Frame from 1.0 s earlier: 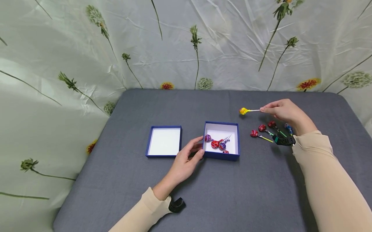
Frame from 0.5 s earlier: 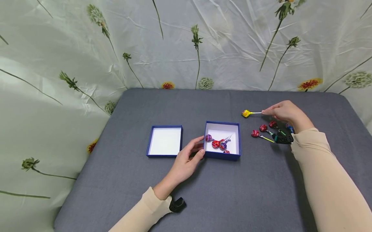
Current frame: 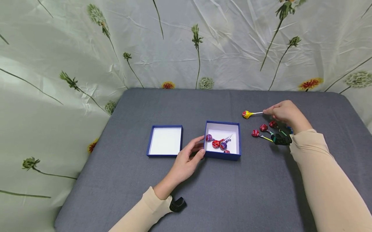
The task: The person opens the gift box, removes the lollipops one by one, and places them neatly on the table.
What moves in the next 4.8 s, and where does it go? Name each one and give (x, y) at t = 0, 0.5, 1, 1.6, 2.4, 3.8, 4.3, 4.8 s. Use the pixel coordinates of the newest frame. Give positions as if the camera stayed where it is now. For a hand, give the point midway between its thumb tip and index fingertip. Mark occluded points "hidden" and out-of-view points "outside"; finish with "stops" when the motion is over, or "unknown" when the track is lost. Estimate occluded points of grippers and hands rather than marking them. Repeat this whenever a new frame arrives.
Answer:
right hand: (264, 114) (265, 114) (265, 112) (265, 109) (247, 115) (228, 135) stops

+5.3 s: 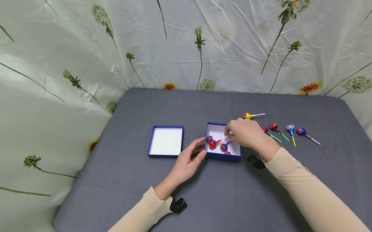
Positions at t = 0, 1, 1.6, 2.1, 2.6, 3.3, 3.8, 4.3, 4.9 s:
red lollipop with white stick: (218, 145) (217, 144) (227, 134) (247, 132) (262, 141) (272, 150) (274, 152) stops

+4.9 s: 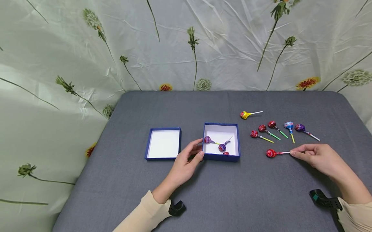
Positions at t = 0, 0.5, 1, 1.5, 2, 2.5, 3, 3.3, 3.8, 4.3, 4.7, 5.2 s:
right hand: (292, 153) (293, 155) (293, 152) (291, 146) (274, 135) (254, 130) (239, 131) (234, 132) (229, 137) (226, 136) (219, 141) (216, 144)

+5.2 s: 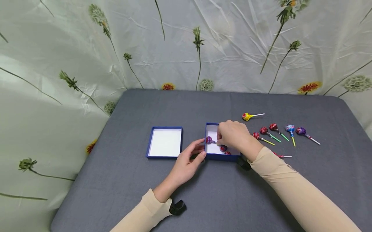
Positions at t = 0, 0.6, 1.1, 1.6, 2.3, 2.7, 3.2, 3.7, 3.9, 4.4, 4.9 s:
purple lollipop with yellow stick: (210, 140) (211, 138) (211, 136) (211, 136) (212, 133) (213, 133) (219, 129) (235, 127) (240, 128) (256, 133) (279, 138)
right hand: (218, 144) (218, 141) (220, 137) (223, 135) (226, 135) (226, 132) (233, 130) (251, 131) (257, 132) (276, 139) (300, 147)

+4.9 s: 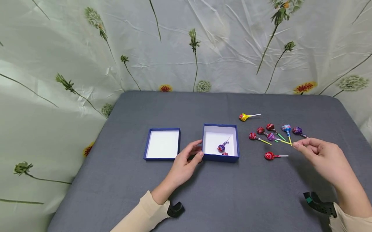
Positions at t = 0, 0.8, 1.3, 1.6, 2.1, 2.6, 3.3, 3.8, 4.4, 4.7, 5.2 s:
purple lollipop with yellow stick: (274, 138) (294, 147) (292, 150) stops
right hand: (296, 147) (314, 156) (311, 160) (309, 161) (311, 158) (311, 151) (270, 136) (254, 132) (235, 129) (231, 131) (229, 136)

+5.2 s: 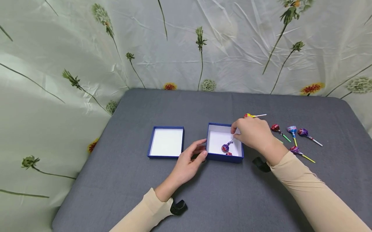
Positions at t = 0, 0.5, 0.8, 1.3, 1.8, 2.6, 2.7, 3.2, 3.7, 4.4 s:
dark purple lollipop with white stick: (226, 147) (226, 147) (226, 147) (223, 146) (220, 142) (225, 139) (227, 139) (225, 140) (228, 137) (245, 130)
right hand: (234, 135) (234, 138) (232, 137) (233, 137) (232, 140) (236, 136) (237, 135) (238, 135) (242, 132) (263, 129)

